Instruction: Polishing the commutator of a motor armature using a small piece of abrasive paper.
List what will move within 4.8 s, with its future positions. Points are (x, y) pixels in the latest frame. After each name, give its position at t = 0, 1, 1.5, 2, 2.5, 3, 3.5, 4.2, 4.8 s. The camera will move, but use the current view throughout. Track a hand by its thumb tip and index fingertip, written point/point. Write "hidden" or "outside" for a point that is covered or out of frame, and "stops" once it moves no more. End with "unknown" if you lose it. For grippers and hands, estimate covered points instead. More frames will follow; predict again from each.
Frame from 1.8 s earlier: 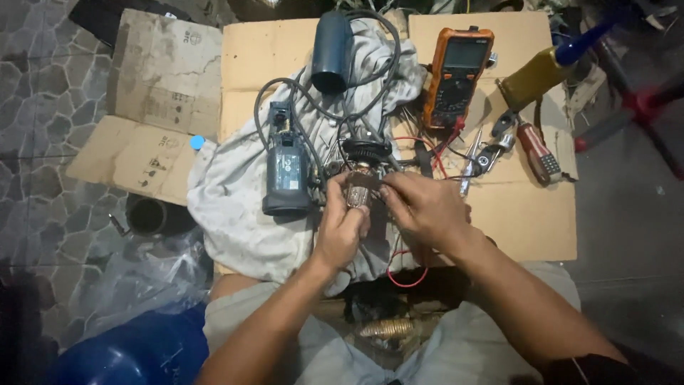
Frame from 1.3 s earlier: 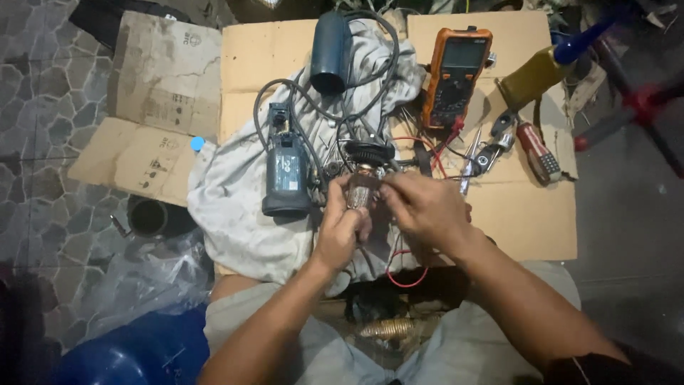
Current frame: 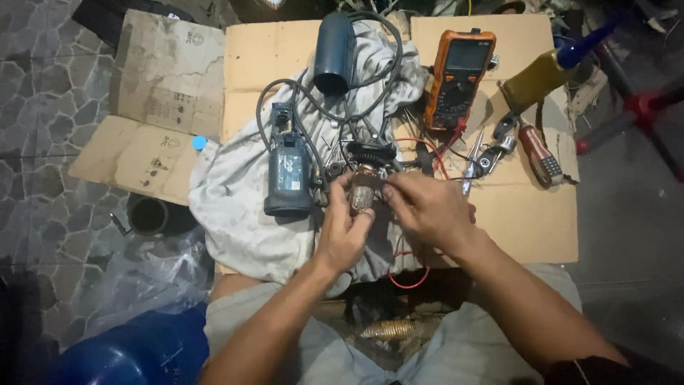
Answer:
small dark brown abrasive paper: (370, 182) (372, 185) (371, 190) (365, 197) (363, 200) (365, 201) (369, 193) (370, 187) (371, 184)
right hand: (387, 193)/(384, 187) (387, 195)/(386, 189) (383, 200)/(387, 203) (380, 207)/(380, 198) (378, 210)/(378, 202) (380, 212)/(378, 204) (386, 208)/(384, 203) (384, 200)/(385, 195) (391, 197)/(388, 189)

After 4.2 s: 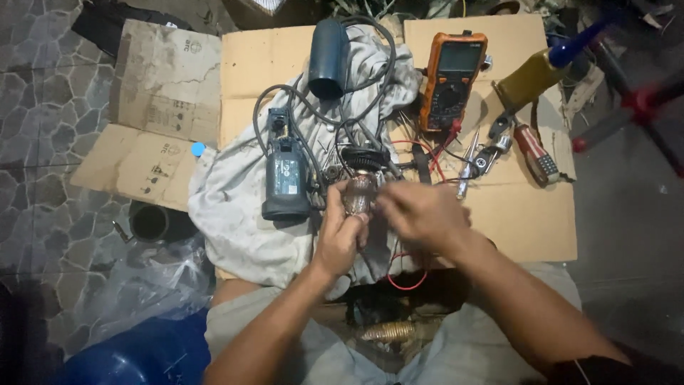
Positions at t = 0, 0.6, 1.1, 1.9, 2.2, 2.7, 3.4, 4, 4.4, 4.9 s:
small dark brown abrasive paper: (366, 190) (367, 187) (363, 199) (363, 198) (362, 202) (365, 195) (372, 183) (360, 204) (371, 186) (368, 190)

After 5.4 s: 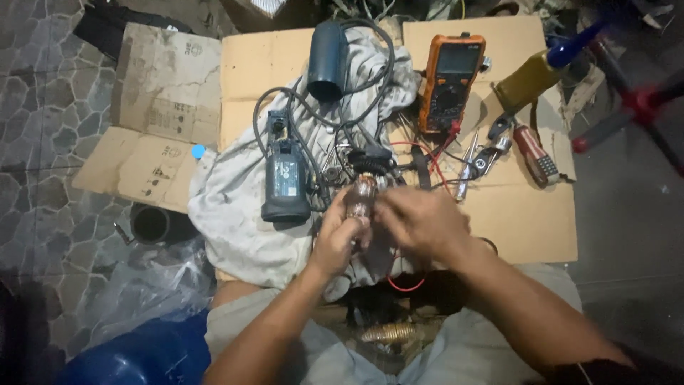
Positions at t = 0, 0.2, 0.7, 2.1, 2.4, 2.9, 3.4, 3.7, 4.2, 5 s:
left hand: (365, 221)/(371, 194) (363, 222)/(369, 196) (362, 218)/(373, 197) (363, 218)/(375, 202) (363, 220)/(373, 193) (369, 221)/(379, 194) (367, 218)/(368, 188) (369, 219)/(372, 189) (362, 220)/(365, 189) (357, 215)/(359, 184)

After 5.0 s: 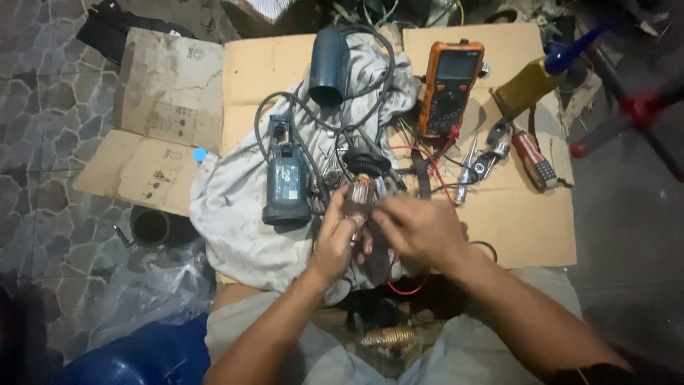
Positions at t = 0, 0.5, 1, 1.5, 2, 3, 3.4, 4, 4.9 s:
small dark brown abrasive paper: (359, 209) (359, 208) (358, 209) (360, 211) (364, 205) (366, 195) (355, 214) (362, 204) (367, 195)
right hand: (378, 219)/(375, 209) (376, 221)/(375, 211) (376, 221)/(375, 214) (376, 222)/(374, 215) (378, 219)/(379, 212) (382, 207)/(381, 201) (370, 223)/(373, 219) (376, 216)/(377, 206) (383, 205)/(382, 204)

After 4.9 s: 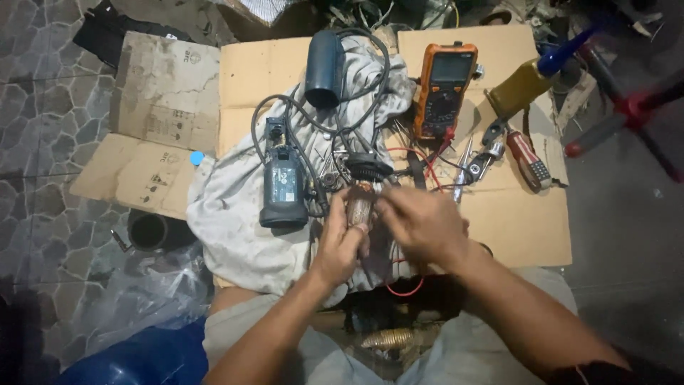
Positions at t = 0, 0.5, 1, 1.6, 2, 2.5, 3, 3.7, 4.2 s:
small dark brown abrasive paper: (364, 196) (365, 193) (360, 201) (364, 195) (355, 211) (356, 213) (363, 200) (384, 198) (362, 206)
left hand: (362, 224)/(361, 190) (364, 222)/(361, 189) (358, 219)/(358, 189) (354, 218)/(359, 189) (359, 224)/(362, 197) (358, 225)/(363, 197) (364, 227)/(363, 194) (352, 208)/(362, 188) (348, 212)/(348, 185)
right hand: (380, 205)/(379, 205) (381, 203)/(381, 196) (378, 212)/(377, 207) (382, 206)/(381, 199) (371, 220)/(369, 211) (373, 221)/(371, 216) (380, 211)/(377, 208) (387, 202)/(384, 188) (384, 217)/(380, 191)

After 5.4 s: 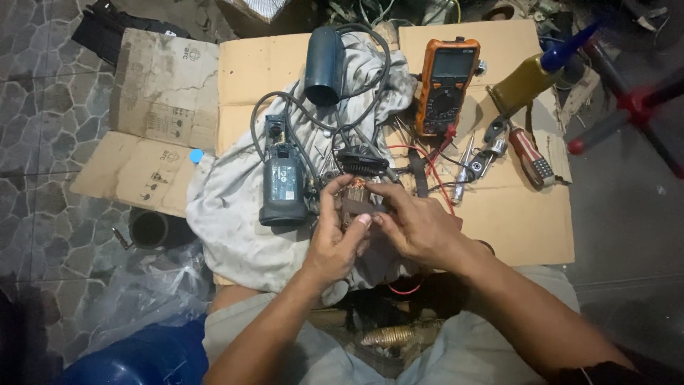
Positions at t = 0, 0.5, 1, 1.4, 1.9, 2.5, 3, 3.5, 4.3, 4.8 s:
left hand: (362, 218)/(352, 178) (361, 213)/(352, 179) (360, 217)/(349, 180) (363, 220)/(348, 178) (361, 226)/(349, 184) (367, 232)/(349, 181) (364, 231)/(350, 186) (362, 223)/(351, 186) (360, 229)/(350, 189) (360, 220)/(351, 189)

